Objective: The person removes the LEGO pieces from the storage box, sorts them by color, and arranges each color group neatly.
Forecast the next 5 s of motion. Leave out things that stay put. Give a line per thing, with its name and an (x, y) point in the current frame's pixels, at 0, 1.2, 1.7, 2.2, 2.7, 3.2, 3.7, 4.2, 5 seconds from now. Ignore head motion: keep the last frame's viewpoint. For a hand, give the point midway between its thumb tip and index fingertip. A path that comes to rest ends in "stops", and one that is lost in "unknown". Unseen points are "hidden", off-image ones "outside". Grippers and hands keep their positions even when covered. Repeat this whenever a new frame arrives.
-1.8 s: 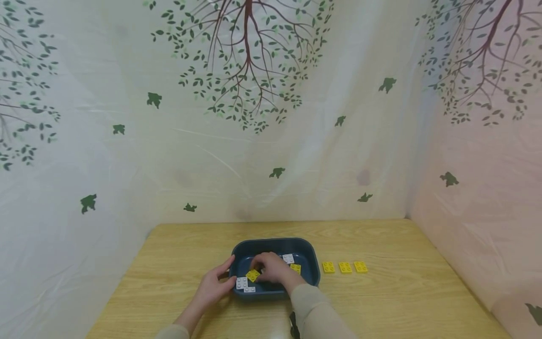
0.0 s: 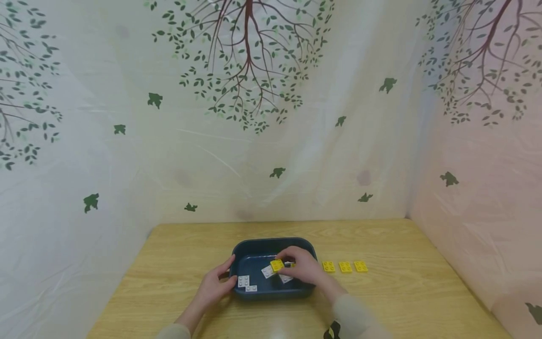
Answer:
yellow square LEGO brick: (277, 265) (334, 265) (358, 267) (376, 268) (376, 264) stops
right hand: (277, 265) (335, 263) (360, 265) (376, 268) (376, 263) (376, 262) (376, 261) (358, 249) (300, 252)

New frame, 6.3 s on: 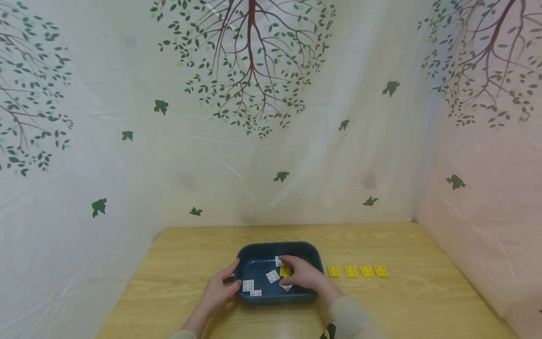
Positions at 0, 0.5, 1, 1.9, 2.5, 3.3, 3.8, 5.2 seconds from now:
yellow square LEGO brick: (285, 271) (281, 271) (280, 273) (281, 274) (282, 274) (281, 272) (282, 271) (357, 278)
right hand: (280, 270) (280, 270) (281, 273) (280, 276) (281, 275) (281, 273) (281, 271) (357, 278)

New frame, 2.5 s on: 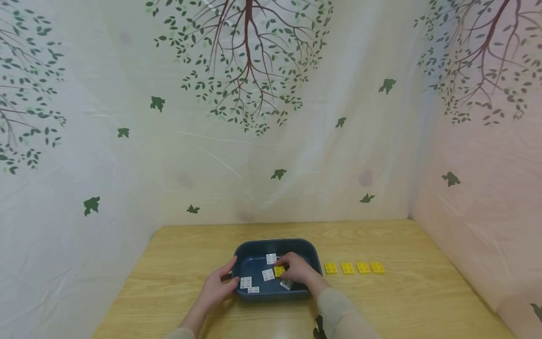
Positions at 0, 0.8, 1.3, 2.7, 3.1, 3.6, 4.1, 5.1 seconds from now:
yellow square LEGO brick: (279, 271) (278, 268) (279, 267) (352, 274) (368, 278) (389, 277) (399, 278) (399, 279)
right hand: (278, 273) (278, 270) (279, 268) (353, 274) (369, 279) (390, 276) (401, 274) (401, 275)

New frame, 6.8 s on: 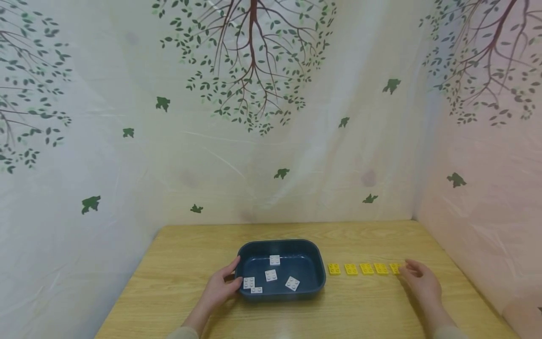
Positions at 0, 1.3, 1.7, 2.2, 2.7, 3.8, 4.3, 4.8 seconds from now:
white square LEGO brick: (292, 283) (292, 283) (292, 283) (292, 283) (292, 283) (284, 292) stops
right hand: (404, 263) (315, 273) (300, 271) (288, 277) (289, 281) (283, 292) stops

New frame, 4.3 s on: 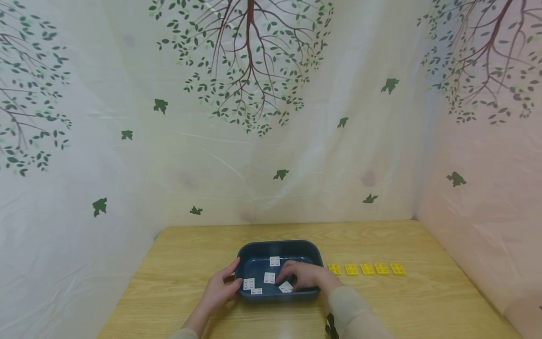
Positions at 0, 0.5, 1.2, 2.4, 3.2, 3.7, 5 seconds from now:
white square LEGO brick: (285, 287) (285, 288) (289, 274) (343, 283) (343, 292) stops
right hand: (284, 288) (285, 289) (288, 275) (340, 283) (340, 292) (340, 294) (327, 266)

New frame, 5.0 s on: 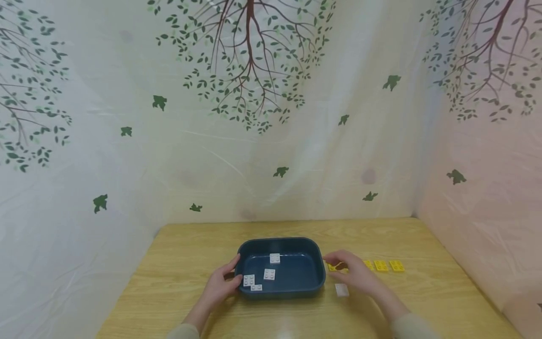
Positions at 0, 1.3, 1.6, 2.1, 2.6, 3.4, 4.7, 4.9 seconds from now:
white square LEGO brick: (269, 274) (269, 274) (269, 274) (269, 274) (269, 274) (269, 276) (273, 268) (277, 265)
right hand: (326, 266) (273, 268) (269, 270) (268, 272) (268, 275) (269, 277) (273, 267) (278, 265)

